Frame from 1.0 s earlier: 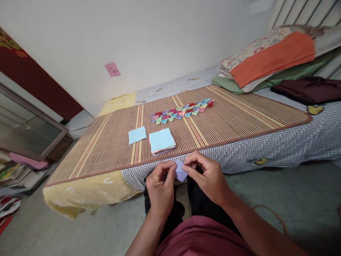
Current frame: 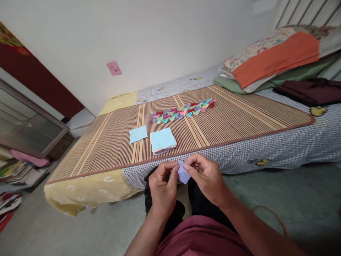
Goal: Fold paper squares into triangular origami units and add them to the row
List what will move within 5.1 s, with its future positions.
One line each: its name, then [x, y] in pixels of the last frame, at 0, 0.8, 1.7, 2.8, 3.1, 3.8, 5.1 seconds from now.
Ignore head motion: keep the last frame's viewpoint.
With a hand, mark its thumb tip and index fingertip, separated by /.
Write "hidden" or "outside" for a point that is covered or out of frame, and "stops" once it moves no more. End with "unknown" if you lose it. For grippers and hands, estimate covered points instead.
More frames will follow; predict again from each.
lavender origami paper: [183, 174] [189, 174] [190, 177] [188, 176] [192, 178] [182, 164] [180, 169]
left hand: [177, 167]/[179, 168] [188, 168]/[187, 176] [187, 167]/[185, 178] [186, 166]/[185, 184] [193, 174]/[191, 186] [182, 164]/[178, 167] [184, 166]/[188, 176]
right hand: [184, 164]/[186, 168] [187, 161]/[189, 167] [186, 163]/[188, 171] [185, 164]/[187, 171] [187, 163]/[190, 171] [184, 170]/[184, 163] [184, 173]/[182, 177]

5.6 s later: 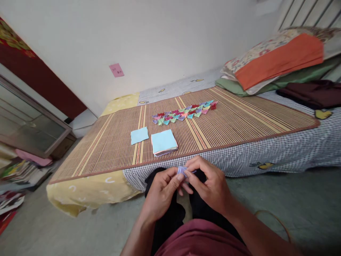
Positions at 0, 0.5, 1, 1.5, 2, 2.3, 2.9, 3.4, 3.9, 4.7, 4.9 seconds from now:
left hand: [186, 174]/[193, 181] [186, 172]/[193, 181] [184, 170]/[186, 187] [186, 171]/[187, 180] [182, 167]/[180, 175] [182, 167]/[182, 178] [181, 167]/[184, 176] [183, 167]/[185, 176] [185, 169]/[186, 176] [179, 167]/[179, 177] [179, 166]/[180, 176]
right hand: [188, 170]/[189, 176] [186, 170]/[188, 177] [184, 168]/[182, 172] [188, 166]/[189, 173] [191, 159]/[188, 170] [189, 166]/[191, 175] [189, 168]/[189, 171] [188, 169]/[189, 172] [188, 170]/[191, 176] [187, 171]/[191, 182] [186, 172]/[186, 180]

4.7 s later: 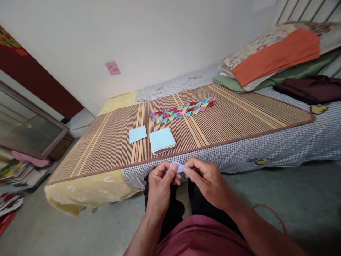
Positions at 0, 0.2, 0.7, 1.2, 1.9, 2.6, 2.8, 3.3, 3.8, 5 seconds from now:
lavender origami paper: [178, 167] [178, 167] [180, 166] [181, 165] [182, 168] [179, 168] [181, 169] [186, 170] [183, 171] [180, 166]
left hand: [176, 164]/[177, 174] [177, 164]/[178, 174] [182, 171]/[185, 174] [179, 166]/[182, 170] [180, 167]/[181, 175] [179, 164]/[178, 165] [181, 166]/[182, 164] [181, 164]/[190, 164] [183, 166]/[186, 166] [183, 166]/[182, 170]
right hand: [185, 168]/[188, 179] [184, 169]/[184, 177] [186, 165]/[191, 175] [186, 167]/[190, 177] [184, 167]/[183, 170] [183, 170]/[181, 164] [185, 169]/[181, 166] [190, 165]/[181, 165] [187, 168]/[179, 166] [184, 163]/[184, 168]

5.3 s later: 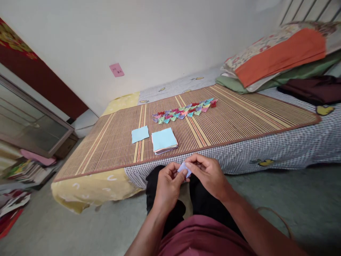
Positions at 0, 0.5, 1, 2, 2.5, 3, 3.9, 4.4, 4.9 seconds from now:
lavender origami paper: [184, 169] [187, 167] [187, 172] [185, 166] [182, 162] [183, 162] [180, 162] [183, 165] [182, 166]
left hand: [190, 168]/[187, 175] [196, 170]/[190, 178] [192, 169]/[187, 177] [184, 168]/[183, 165] [184, 166]/[182, 160] [183, 166]/[182, 164] [181, 166]/[181, 167] [182, 165]/[180, 168] [182, 164]/[179, 170]

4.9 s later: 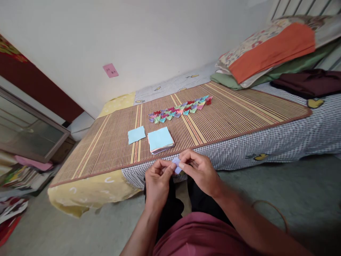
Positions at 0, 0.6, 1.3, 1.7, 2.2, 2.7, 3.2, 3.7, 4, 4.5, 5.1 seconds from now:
left hand: [177, 163]/[174, 169] [178, 163]/[173, 166] [178, 163]/[176, 165] [178, 166]/[176, 168] [177, 164]/[177, 170] [177, 164]/[177, 168] [178, 162]/[177, 171] [184, 167]/[181, 172] [180, 166]/[179, 175] [181, 164]/[183, 173] [177, 162]/[179, 159]
right hand: [180, 164]/[183, 168] [178, 162]/[180, 161] [180, 159]/[179, 163] [180, 158]/[184, 166] [179, 159]/[181, 166] [179, 158]/[178, 165] [178, 160]/[178, 166] [180, 161]/[183, 170] [183, 156]/[184, 169] [182, 166]/[185, 168] [185, 163]/[179, 163]

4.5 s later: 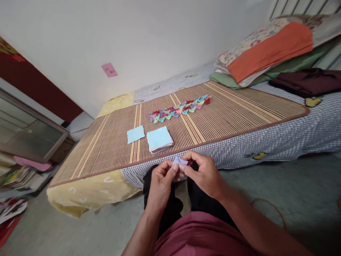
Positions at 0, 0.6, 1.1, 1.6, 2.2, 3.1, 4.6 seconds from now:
left hand: [180, 164]/[182, 172] [175, 161]/[178, 158] [178, 167]/[177, 158] [176, 162]/[175, 162] [177, 164]/[173, 165] [177, 164]/[175, 165] [180, 163]/[177, 166]
right hand: [181, 165]/[183, 167] [184, 162]/[178, 162] [183, 161]/[178, 164] [182, 159]/[181, 163] [180, 160]/[181, 165] [180, 158]/[180, 164] [178, 158]/[178, 166]

